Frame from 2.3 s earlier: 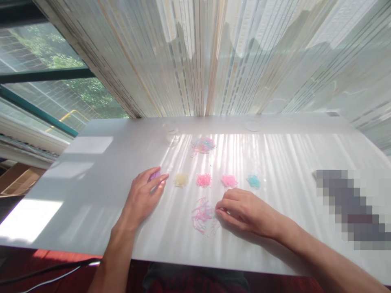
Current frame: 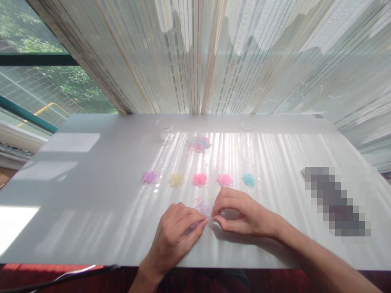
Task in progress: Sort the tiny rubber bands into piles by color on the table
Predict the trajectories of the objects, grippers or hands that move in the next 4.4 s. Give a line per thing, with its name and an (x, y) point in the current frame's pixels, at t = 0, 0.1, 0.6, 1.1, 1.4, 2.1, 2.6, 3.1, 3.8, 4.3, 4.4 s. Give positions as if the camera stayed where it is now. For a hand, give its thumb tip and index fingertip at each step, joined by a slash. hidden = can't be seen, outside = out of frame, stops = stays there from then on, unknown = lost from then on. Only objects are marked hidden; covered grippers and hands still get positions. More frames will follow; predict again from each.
pink rubber band: (211, 217) (212, 215) (231, 177) (227, 178) hidden hidden hidden hidden hidden hidden hidden
left hand: (202, 219)/(206, 221) (201, 218)/(205, 220) (197, 218)/(201, 221) (197, 216)/(201, 222) (198, 216)/(201, 222) (198, 216)/(201, 222) (198, 216)/(200, 222) (198, 216)/(200, 220) (196, 238)/(200, 237) (206, 232)/(206, 225) (206, 227)/(208, 221)
right hand: (217, 217)/(215, 220) (218, 215)/(216, 219) (237, 177)/(235, 182) (231, 180)/(232, 183) (234, 178)/(231, 179) (237, 180)/(237, 184) (238, 178)/(234, 177) (235, 181)/(230, 180) (220, 228)/(217, 226) (220, 222)/(218, 225) (221, 219)/(220, 223)

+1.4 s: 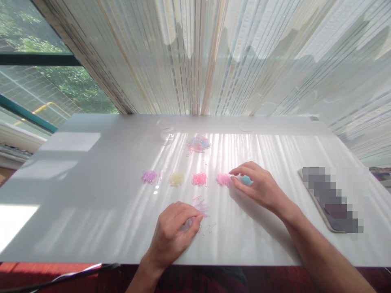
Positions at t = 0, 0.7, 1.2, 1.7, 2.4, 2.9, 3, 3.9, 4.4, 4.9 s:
left hand: (198, 215)/(201, 220) (197, 215)/(201, 220) (198, 215)/(200, 220) (197, 215)/(200, 219) (196, 236)/(200, 235) (206, 230)/(206, 223) (206, 225)/(208, 219) (205, 211)/(208, 210) (202, 209)/(205, 207) (205, 207)/(207, 203)
right hand: (233, 178)/(230, 179) (236, 180)/(236, 183) (237, 177)/(233, 177) (234, 180)/(229, 179) (219, 226)/(216, 225) (220, 220)/(218, 223) (220, 217)/(219, 221) (218, 210)/(216, 211) (219, 206)/(218, 208) (219, 202)/(217, 204)

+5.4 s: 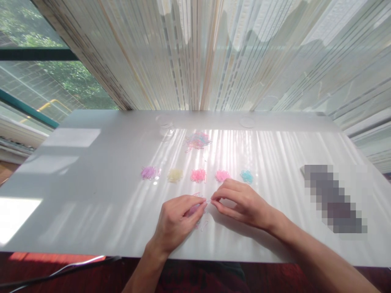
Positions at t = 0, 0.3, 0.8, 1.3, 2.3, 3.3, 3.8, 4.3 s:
purple rubber band: (208, 201) (207, 201) (155, 176) hidden hidden hidden hidden hidden
left hand: (203, 205)/(205, 203) (202, 206)/(207, 204) (151, 182)/(151, 179) (156, 180)/(157, 174) (187, 212)/(191, 212) (193, 212)/(198, 214) (193, 212)/(197, 211) (193, 209)/(197, 208)
right hand: (216, 202)/(213, 204) (215, 202)/(213, 204) (215, 202)/(213, 206) (216, 202)/(213, 207) (213, 213)/(211, 214) (213, 210)/(210, 212) (214, 206)/(213, 208) (210, 212)/(207, 206)

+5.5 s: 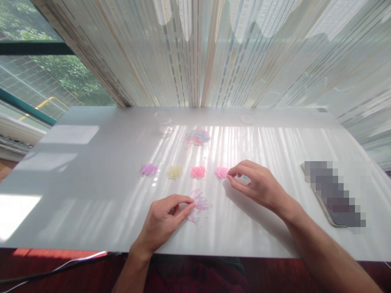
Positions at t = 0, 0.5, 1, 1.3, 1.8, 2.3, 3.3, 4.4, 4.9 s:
pink rubber band: hidden hidden hidden hidden hidden (208, 206) (227, 174) hidden hidden
left hand: (191, 205)/(192, 205) (191, 205)/(193, 205) (191, 204)/(192, 206) (191, 205)/(192, 207) (197, 208)/(196, 208) (198, 209)/(201, 208) (191, 204)/(194, 206) (193, 211)/(199, 208) (201, 209)/(204, 204)
right hand: (232, 176)/(230, 180) (231, 177)/(231, 180) (230, 176)/(231, 180) (227, 177)/(230, 181) (217, 199)/(215, 195) (215, 208)/(211, 209) (230, 175)/(231, 179) (213, 212)/(211, 210) (214, 207)/(213, 210)

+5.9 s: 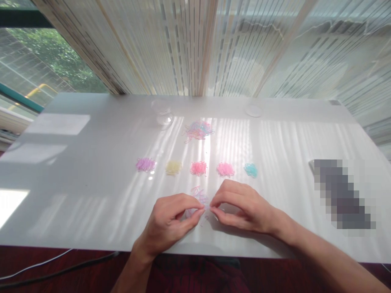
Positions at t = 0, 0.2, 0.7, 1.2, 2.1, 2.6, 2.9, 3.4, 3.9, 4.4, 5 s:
purple rubber band: (207, 208) (207, 207) (192, 195) (150, 169) hidden hidden hidden hidden hidden hidden hidden
left hand: (201, 209)/(204, 210) (202, 209)/(202, 209) (186, 197)/(188, 198) (145, 172)/(147, 169) (187, 221)/(195, 219) (196, 225)/(200, 216) (199, 217)/(203, 216) (198, 212)/(201, 214) (199, 214)/(202, 216) (197, 212)/(201, 213) (196, 209)/(198, 209)
right hand: (214, 210)/(212, 211) (215, 209)/(213, 210) (216, 203)/(211, 203) (215, 202)/(210, 204) (211, 221)/(210, 220) (210, 215)/(208, 219) (214, 210)/(211, 213) (213, 215)/(209, 207) (213, 215)/(210, 213) (214, 212)/(209, 211) (213, 208)/(209, 207)

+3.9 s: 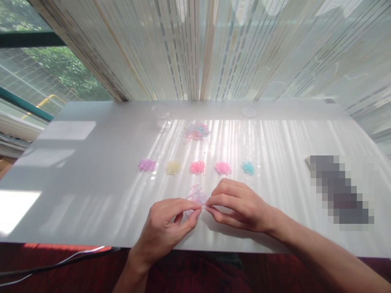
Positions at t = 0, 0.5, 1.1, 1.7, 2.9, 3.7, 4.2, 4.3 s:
purple rubber band: (203, 207) (202, 205) (201, 202) (200, 201) (201, 204) (191, 200) (151, 171) (151, 171)
left hand: (198, 209)/(201, 211) (196, 207)/(200, 207) (195, 204)/(197, 204) (193, 204)/(197, 204) (195, 204)/(199, 205) (184, 200)/(188, 202) (147, 174)/(149, 172) (147, 174)/(149, 173)

